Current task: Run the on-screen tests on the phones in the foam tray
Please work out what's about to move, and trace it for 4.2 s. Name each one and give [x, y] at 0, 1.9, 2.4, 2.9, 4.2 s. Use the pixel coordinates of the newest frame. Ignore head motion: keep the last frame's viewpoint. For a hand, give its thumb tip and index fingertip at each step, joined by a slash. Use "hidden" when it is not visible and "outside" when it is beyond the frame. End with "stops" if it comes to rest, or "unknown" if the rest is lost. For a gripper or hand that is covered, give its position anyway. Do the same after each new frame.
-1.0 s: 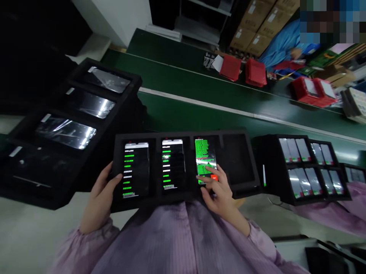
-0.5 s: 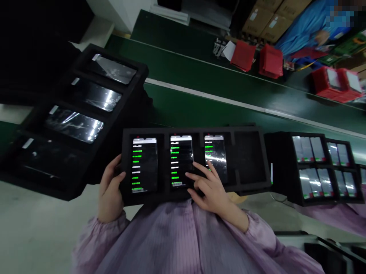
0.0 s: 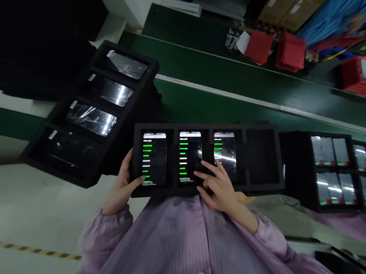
black foam tray with three phones: [207, 158] [220, 176] [300, 171] [283, 168] [280, 163]
right hand: [198, 184]/[202, 193] [300, 205]/[291, 204] [309, 223]/[293, 219] [298, 194]/[298, 190] [222, 166]/[225, 154]

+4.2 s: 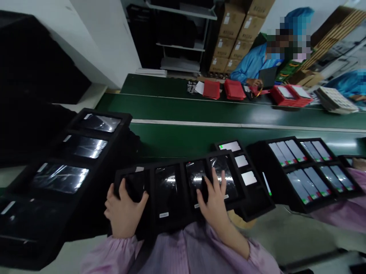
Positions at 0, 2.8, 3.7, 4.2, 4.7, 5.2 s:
left hand: [142, 188]/[120, 177] [128, 197]/[120, 188] [122, 206]/[114, 192] [120, 213]/[111, 196] [115, 219]/[111, 198] [130, 219]/[110, 194]
right hand: [195, 190]/[196, 177] [200, 199]/[198, 198] [179, 205]/[180, 209] [170, 224]/[171, 225] [158, 226]/[159, 222] [168, 227]/[167, 226]

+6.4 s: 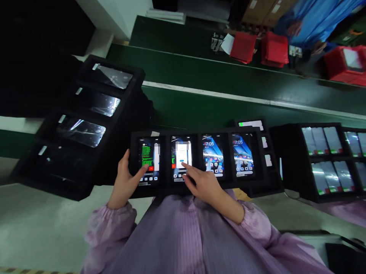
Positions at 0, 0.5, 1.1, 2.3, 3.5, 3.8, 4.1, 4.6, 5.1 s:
black foam tray with four phones: [197, 160] [198, 160] [198, 159] [201, 166] [205, 165] stops
left hand: [147, 164]/[128, 148] [146, 164]/[131, 148] [142, 155]/[133, 145] [198, 186]/[202, 180] [209, 176]/[209, 163] [214, 172]/[215, 162] [212, 171]/[212, 157] [210, 169]/[209, 157] [210, 169]/[208, 158]
right hand: [183, 175]/[180, 171] [180, 174]/[178, 172] [207, 169]/[206, 176] [242, 177]/[240, 180] [244, 171]/[241, 164] [248, 165]/[244, 159] [240, 168]/[239, 159] [252, 165]/[246, 159] [244, 166]/[241, 159]

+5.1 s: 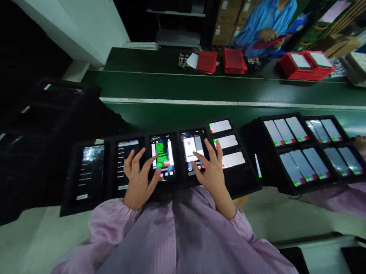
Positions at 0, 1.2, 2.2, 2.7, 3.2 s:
black foam tray with four phones: [146, 163] [146, 164] [144, 163] [153, 161] [153, 163]
left hand: [156, 168]/[157, 157] [157, 170]/[158, 156] [104, 159]/[102, 147] [73, 157]/[76, 152] [76, 157]/[77, 153]
right hand: [193, 159]/[191, 153] [197, 157]/[196, 150] [160, 157]/[164, 144] [121, 164]/[127, 152] [134, 164]/[135, 154]

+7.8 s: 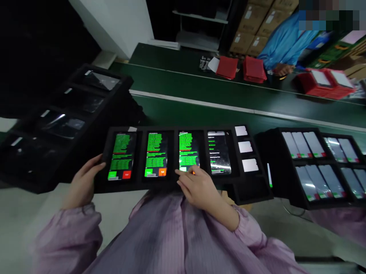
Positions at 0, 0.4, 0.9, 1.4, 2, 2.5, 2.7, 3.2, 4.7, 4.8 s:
left hand: [105, 161]/[105, 154] [114, 171]/[106, 155] [104, 160]/[104, 153] [109, 162]/[107, 149] [108, 163]/[106, 148] [110, 162]/[107, 148] [106, 161]/[105, 149] [114, 160]/[107, 147] [117, 160]/[108, 149] [113, 159]/[107, 149]
right hand: [174, 181]/[172, 179] [142, 186]/[145, 180] [171, 174]/[169, 181] [171, 173]/[168, 180] [170, 174]/[166, 178] [166, 171]/[162, 174] [167, 172]/[163, 174] [183, 167]/[177, 167] [192, 173]/[186, 169] [171, 177]/[166, 172]

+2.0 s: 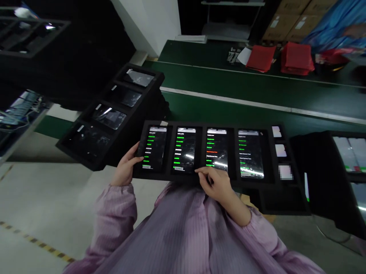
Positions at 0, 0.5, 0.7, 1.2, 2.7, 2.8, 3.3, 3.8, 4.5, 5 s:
right hand: [199, 172]/[194, 175] [197, 168]/[191, 170] [197, 169]/[192, 170] [214, 167]/[206, 166] [223, 173]/[214, 168] [200, 174]/[194, 168] [185, 171]/[182, 166] [201, 181]/[192, 174] [206, 181]/[195, 178] [205, 181]/[194, 176]

